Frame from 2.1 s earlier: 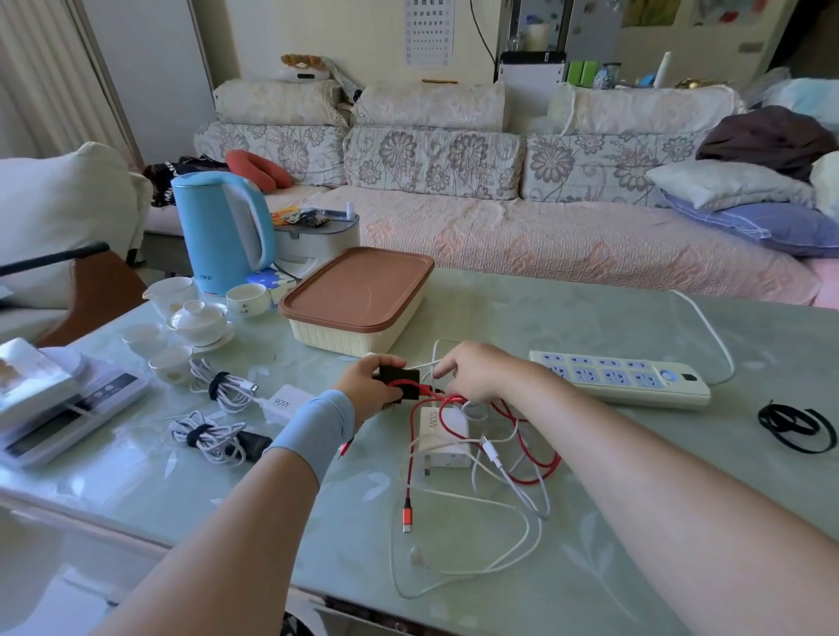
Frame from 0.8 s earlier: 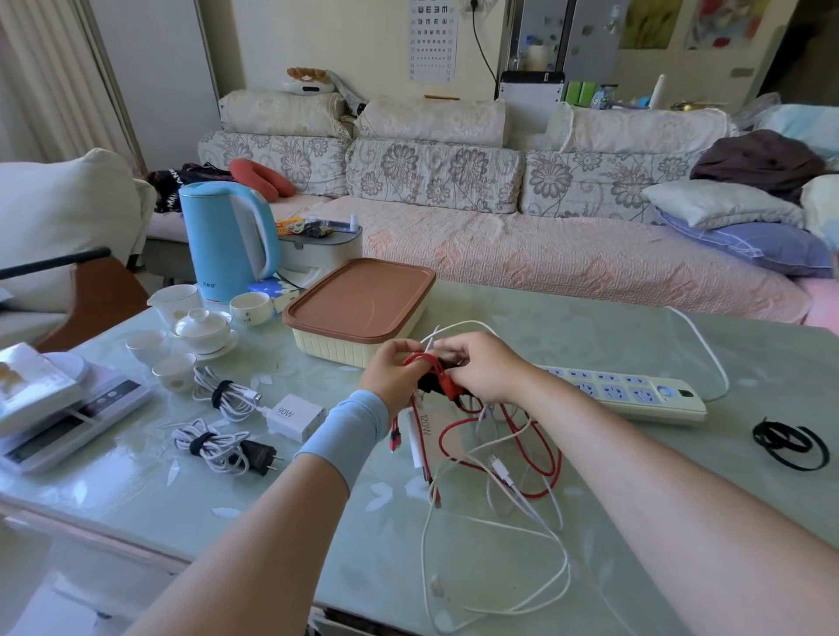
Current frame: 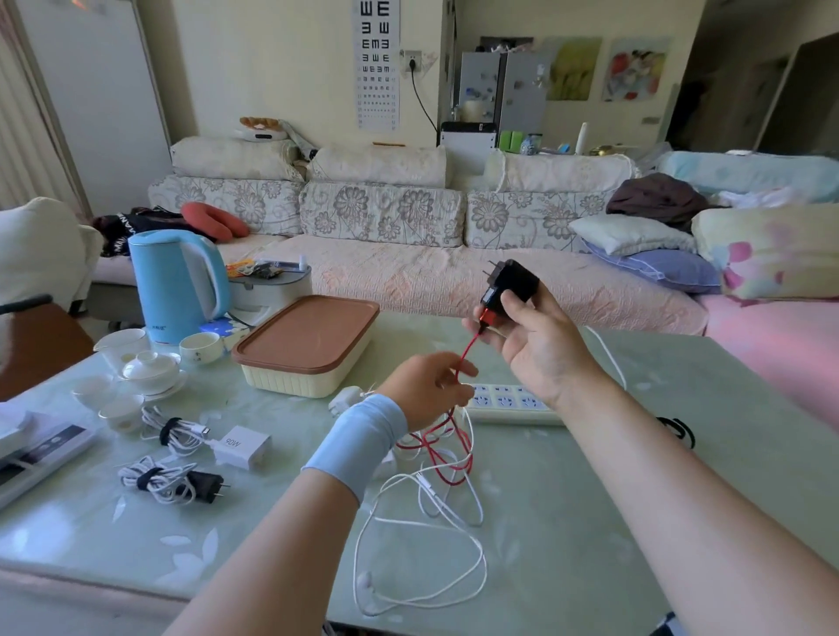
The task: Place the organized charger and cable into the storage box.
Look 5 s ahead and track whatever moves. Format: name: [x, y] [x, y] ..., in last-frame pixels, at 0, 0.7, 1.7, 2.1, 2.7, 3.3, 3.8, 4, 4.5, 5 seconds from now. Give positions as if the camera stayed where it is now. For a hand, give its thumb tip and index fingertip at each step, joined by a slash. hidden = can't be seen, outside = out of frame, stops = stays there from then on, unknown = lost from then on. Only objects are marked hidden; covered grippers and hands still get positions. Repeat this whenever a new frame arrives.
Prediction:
black charger with red multi-head cable: [488, 315] [544, 441] [515, 358] [503, 359] [542, 355] [533, 371] [518, 351] [511, 356] [512, 353] [493, 330]
tangled white cables: [426, 498] [426, 498] [445, 474] [456, 465] [470, 473] [489, 472] [496, 466] [496, 465] [512, 465] [491, 454]
left hand: [471, 389]/[476, 378] [495, 396]/[489, 402] [503, 349]/[501, 360] [501, 342]/[500, 348] [499, 355]/[494, 373] [488, 413]/[484, 411] [507, 366]/[510, 361] [502, 362]/[505, 362] [503, 359]/[508, 363] [408, 324]/[416, 321]
right hand: [498, 299]/[498, 279] [559, 464]/[551, 466] [532, 374]/[516, 357] [501, 361]/[509, 372] [516, 360]/[518, 365] [555, 336]/[551, 348] [497, 385]/[512, 362] [500, 393]/[507, 369] [508, 372]/[499, 359] [527, 402]/[506, 383]

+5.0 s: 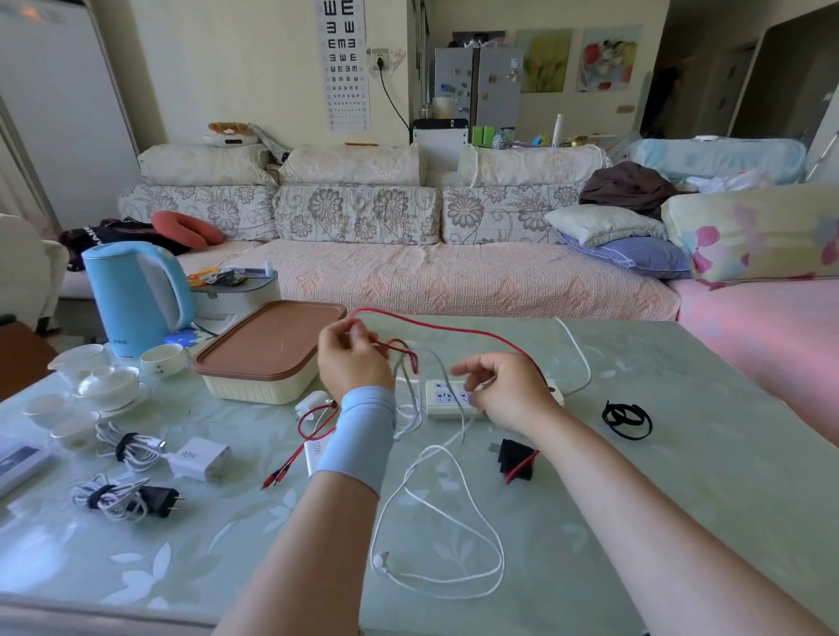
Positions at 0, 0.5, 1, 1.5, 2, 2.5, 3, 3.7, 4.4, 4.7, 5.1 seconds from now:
black charger with red multi-head cable: [439, 328] [457, 336] [442, 346] [443, 360] [445, 374] [440, 374] [450, 365] [438, 402] [433, 458] [429, 464] [401, 433]
tangled white cables: [433, 452] [430, 472] [428, 477] [427, 479] [412, 475] [412, 475] [412, 475] [412, 475] [412, 475] [412, 475] [401, 484]
left hand: [355, 326]/[360, 324] [425, 339]/[429, 338] [365, 325]/[368, 325] [393, 338]/[400, 338] [341, 350]/[358, 331] [416, 372]/[409, 391] [399, 389]/[406, 405] [380, 368]/[385, 371] [409, 395]/[438, 398] [393, 440]/[386, 414] [409, 405]/[414, 402]
right hand: [477, 398]/[453, 380] [435, 377]/[440, 378] [479, 367]/[465, 383] [462, 387]/[458, 391] [489, 360]/[495, 363] [446, 359]/[436, 345] [497, 322]/[486, 311] [468, 375]/[479, 388] [460, 494]/[455, 477] [489, 507]/[483, 486] [399, 403]/[408, 432]

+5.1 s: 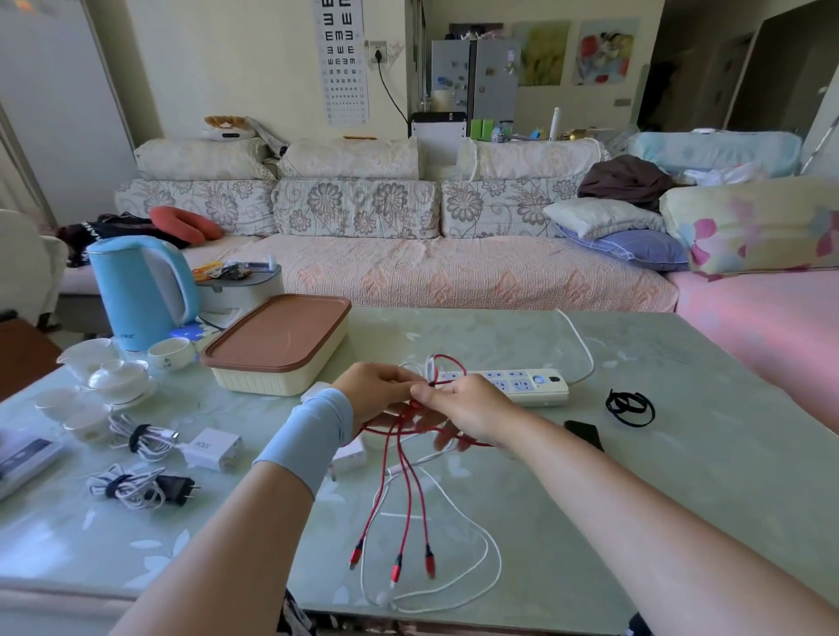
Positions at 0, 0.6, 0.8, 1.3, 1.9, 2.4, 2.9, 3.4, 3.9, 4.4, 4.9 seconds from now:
black charger with red multi-head cable: [413, 420] [492, 443] [495, 425] [466, 481] [462, 476] [523, 453] [533, 453] [543, 417] [560, 474] [562, 484] [566, 477]
tangled white cables: [419, 466] [418, 459] [416, 460] [423, 447] [438, 469] [432, 465] [421, 453] [422, 463] [422, 476] [402, 449] [474, 433]
left hand: [420, 393]/[425, 390] [403, 378]/[424, 342] [457, 394]/[459, 365] [447, 374]/[450, 382] [445, 386]/[447, 400] [444, 364]/[432, 378] [394, 372]/[394, 382] [383, 370]/[380, 364] [445, 402]/[475, 399] [374, 450]/[372, 433] [508, 432]/[539, 422]
right hand: [411, 390]/[420, 419] [468, 338]/[459, 359] [496, 316]/[488, 340] [489, 372]/[518, 355] [482, 366]/[484, 342] [451, 380]/[446, 398] [520, 351]/[528, 365] [511, 338]/[533, 354] [514, 422]/[524, 441] [516, 443]/[522, 457] [575, 453]/[581, 434]

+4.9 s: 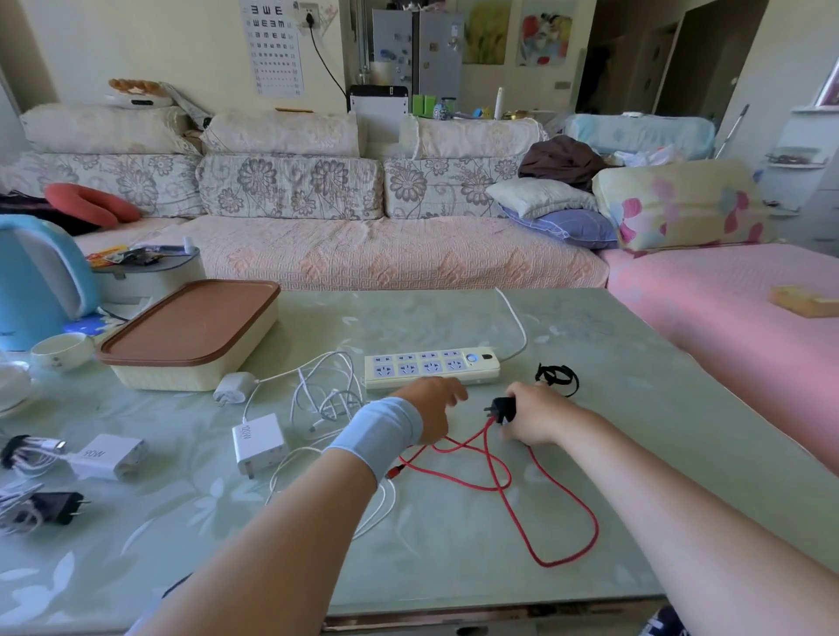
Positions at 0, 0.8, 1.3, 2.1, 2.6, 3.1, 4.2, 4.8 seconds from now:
black charger with red multi-head cable: [496, 452] [525, 454] [516, 449] [491, 429] [492, 330] [498, 320] [471, 297] [450, 298]
left hand: [436, 413]/[468, 400] [504, 359]/[516, 374] [396, 347]/[412, 342] [445, 289]/[409, 325] [383, 299]/[401, 267] [469, 270]/[430, 305] [361, 194]/[358, 244] [313, 207]/[325, 256]
right hand: [503, 428]/[511, 409] [492, 333]/[479, 361] [523, 355]/[523, 377] [477, 327]/[501, 361] [493, 326]/[504, 354] [515, 344]/[519, 333] [543, 350]/[542, 375] [514, 333]/[509, 360]

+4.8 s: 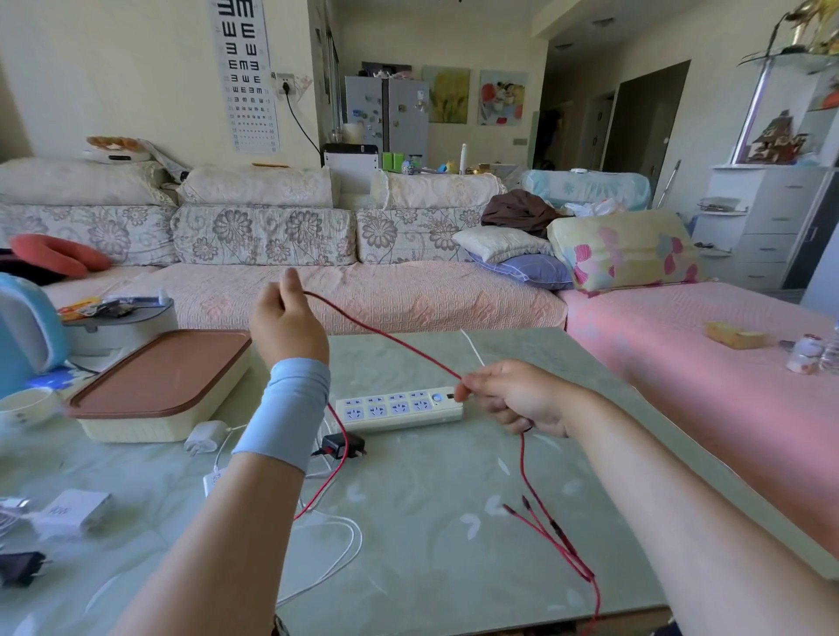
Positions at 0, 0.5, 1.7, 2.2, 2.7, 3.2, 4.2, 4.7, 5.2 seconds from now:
black charger with red multi-head cable: [406, 346] [432, 435] [427, 351] [397, 378] [407, 345] [408, 429] [352, 455] stops
bunch of black cable ties: [512, 422] [512, 422] [512, 422] [512, 422] [512, 422] [512, 422] [505, 403] [486, 399] [445, 388]
left hand: [286, 272]/[296, 314] [457, 330]/[444, 369] [405, 309]/[379, 340] [404, 296]/[376, 328] [374, 282]/[353, 320] [395, 433]/[373, 447] [484, 418]/[495, 395] [476, 410]/[483, 404] [429, 383]/[437, 385]
right hand: [465, 375]/[461, 399] [453, 338]/[461, 372] [472, 380]/[448, 379] [462, 386]/[436, 356] [437, 378]/[424, 394] [470, 451]/[464, 468] [504, 419]/[495, 416] [481, 419]/[475, 404] [497, 428]/[481, 433]

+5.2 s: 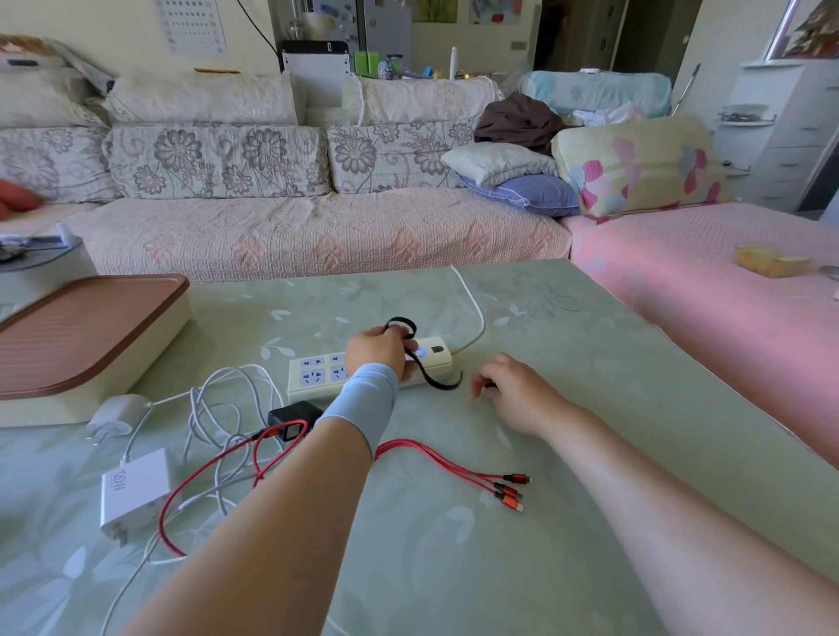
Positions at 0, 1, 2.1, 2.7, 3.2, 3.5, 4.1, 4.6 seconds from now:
black charger with red multi-head cable: [275, 452] [275, 452] [275, 452] [275, 452] [276, 513] [268, 538] [236, 556] [149, 546]
bunch of black cable ties: [419, 354] [365, 344] [419, 348] [479, 378] stops
single black cable tie: [400, 325] [355, 334] [310, 339] [392, 412] [374, 428] hidden hidden hidden
left hand: [407, 337]/[416, 340] [365, 348]/[372, 347] [322, 357]/[339, 364] [310, 384]/[338, 369] [283, 422]/[299, 403] [304, 412]/[320, 383] [297, 432]/[292, 439] [322, 363]/[325, 405]
right hand: [495, 389]/[474, 397] [404, 348]/[386, 371] [443, 356]/[434, 356] [411, 409]/[417, 416] [364, 444]/[365, 447] [358, 439]/[347, 451] [344, 435]/[331, 446] [308, 393]/[349, 415]

